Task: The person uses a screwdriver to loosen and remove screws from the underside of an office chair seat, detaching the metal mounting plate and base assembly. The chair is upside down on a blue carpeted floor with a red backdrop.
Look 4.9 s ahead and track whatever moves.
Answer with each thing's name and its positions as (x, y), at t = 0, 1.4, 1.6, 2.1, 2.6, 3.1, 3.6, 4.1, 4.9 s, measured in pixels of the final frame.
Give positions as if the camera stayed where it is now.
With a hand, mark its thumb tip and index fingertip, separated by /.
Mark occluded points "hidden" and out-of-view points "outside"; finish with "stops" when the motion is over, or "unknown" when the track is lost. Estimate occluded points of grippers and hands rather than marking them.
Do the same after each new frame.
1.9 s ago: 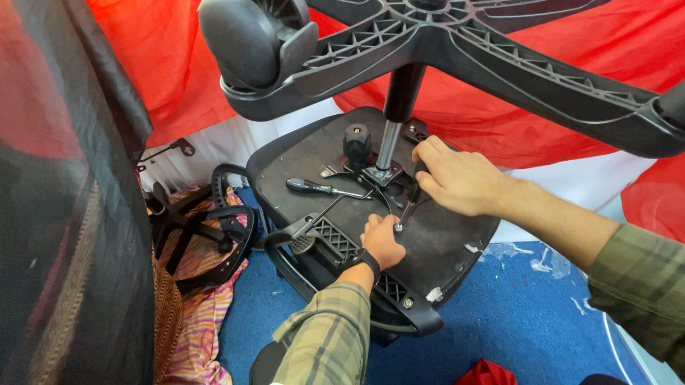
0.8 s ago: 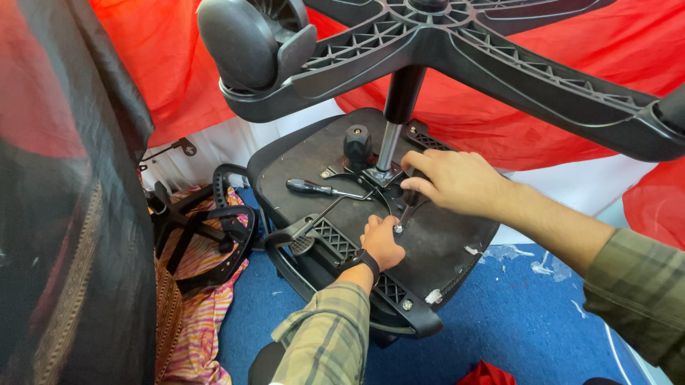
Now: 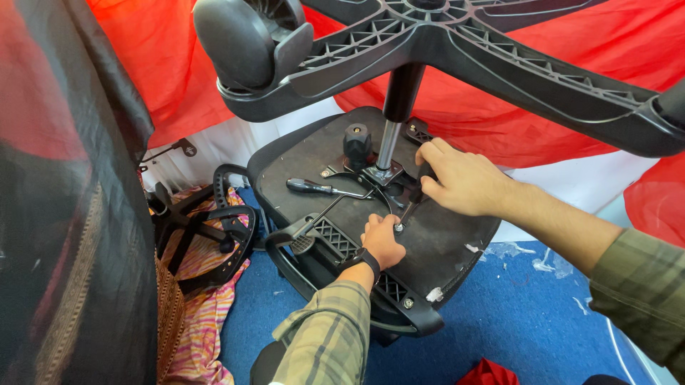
right hand: (424, 181)/(421, 162) (430, 183)/(431, 168) (421, 182)/(425, 165) (421, 186)/(428, 171) (425, 188)/(422, 169) (431, 190)/(428, 172) (423, 185)/(431, 174) (422, 183)/(433, 174) (424, 184)/(420, 166)

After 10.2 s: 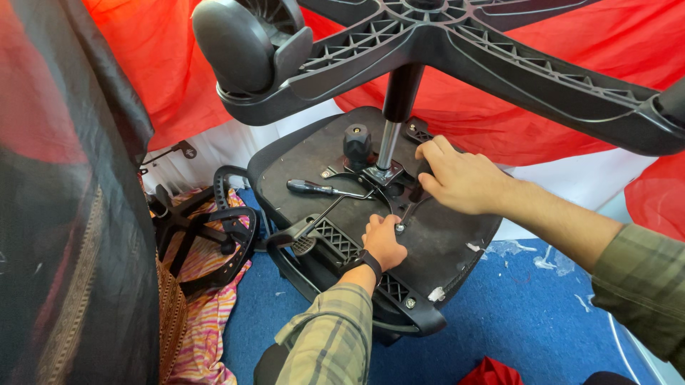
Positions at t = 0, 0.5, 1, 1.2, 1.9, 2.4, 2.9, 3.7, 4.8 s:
right hand: (421, 178)/(421, 156) (426, 181)/(428, 165) (422, 184)/(421, 170) (419, 186)/(416, 169) (410, 187)/(417, 172) (412, 186)/(415, 162) (415, 183)/(426, 172) (421, 183)/(420, 169) (437, 179)/(433, 162)

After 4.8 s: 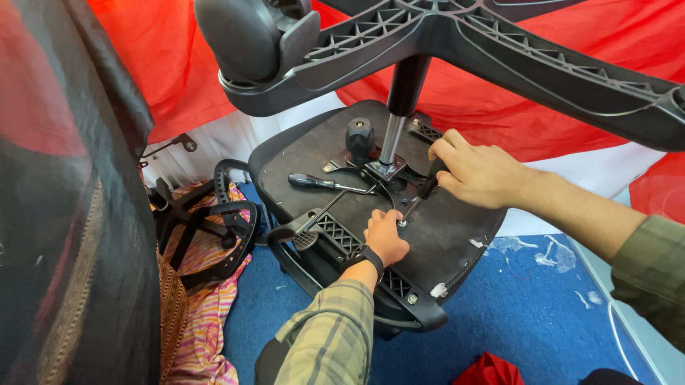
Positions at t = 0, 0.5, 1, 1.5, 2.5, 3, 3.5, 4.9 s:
right hand: (441, 176)/(437, 159) (434, 178)/(441, 170) (429, 178)/(437, 166) (429, 176)/(437, 165) (429, 179)/(427, 160) (422, 176)/(418, 158) (420, 174)/(428, 168) (417, 169)/(424, 163)

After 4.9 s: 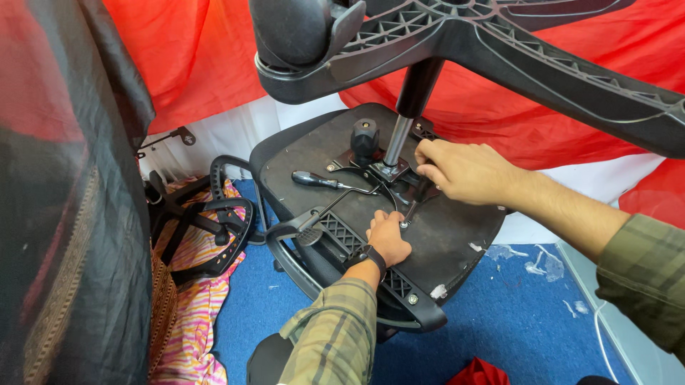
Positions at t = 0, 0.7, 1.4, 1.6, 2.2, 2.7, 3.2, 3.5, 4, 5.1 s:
black-handled screwdriver: (422, 190) (422, 191) (421, 193) (421, 196) (423, 193) (422, 193) (423, 194) (422, 194) (425, 193) (483, 193)
right hand: (424, 170)/(430, 166) (427, 175)/(430, 168) (426, 183)/(425, 165) (424, 192)/(433, 178) (430, 177)/(439, 174) (425, 178)/(428, 169) (427, 179)/(436, 177) (422, 182)/(431, 170) (426, 185)/(448, 166) (513, 183)/(507, 193)

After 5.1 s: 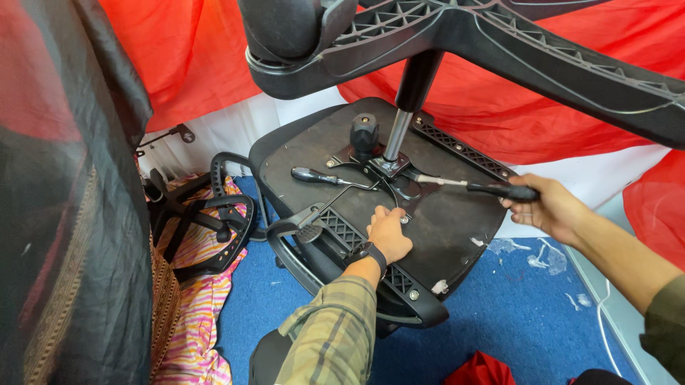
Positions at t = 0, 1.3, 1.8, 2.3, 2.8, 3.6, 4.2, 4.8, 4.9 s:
black-handled screwdriver: (484, 188) (459, 212) (453, 223) (455, 225) (442, 239) (437, 216) (425, 202) stops
left hand: (403, 240)/(404, 213) (410, 246)/(406, 217) (410, 245)/(406, 216) (409, 248)/(405, 223) (398, 230)/(396, 219) (381, 227)/(384, 219) stops
right hand: (514, 178)/(508, 189) (472, 242)/(481, 239) (472, 243)/(476, 235) (482, 249)/(482, 240) (472, 265)/(472, 260) (458, 228)/(456, 205) (443, 200)/(431, 180) (438, 199)/(426, 180) (437, 198)/(425, 179)

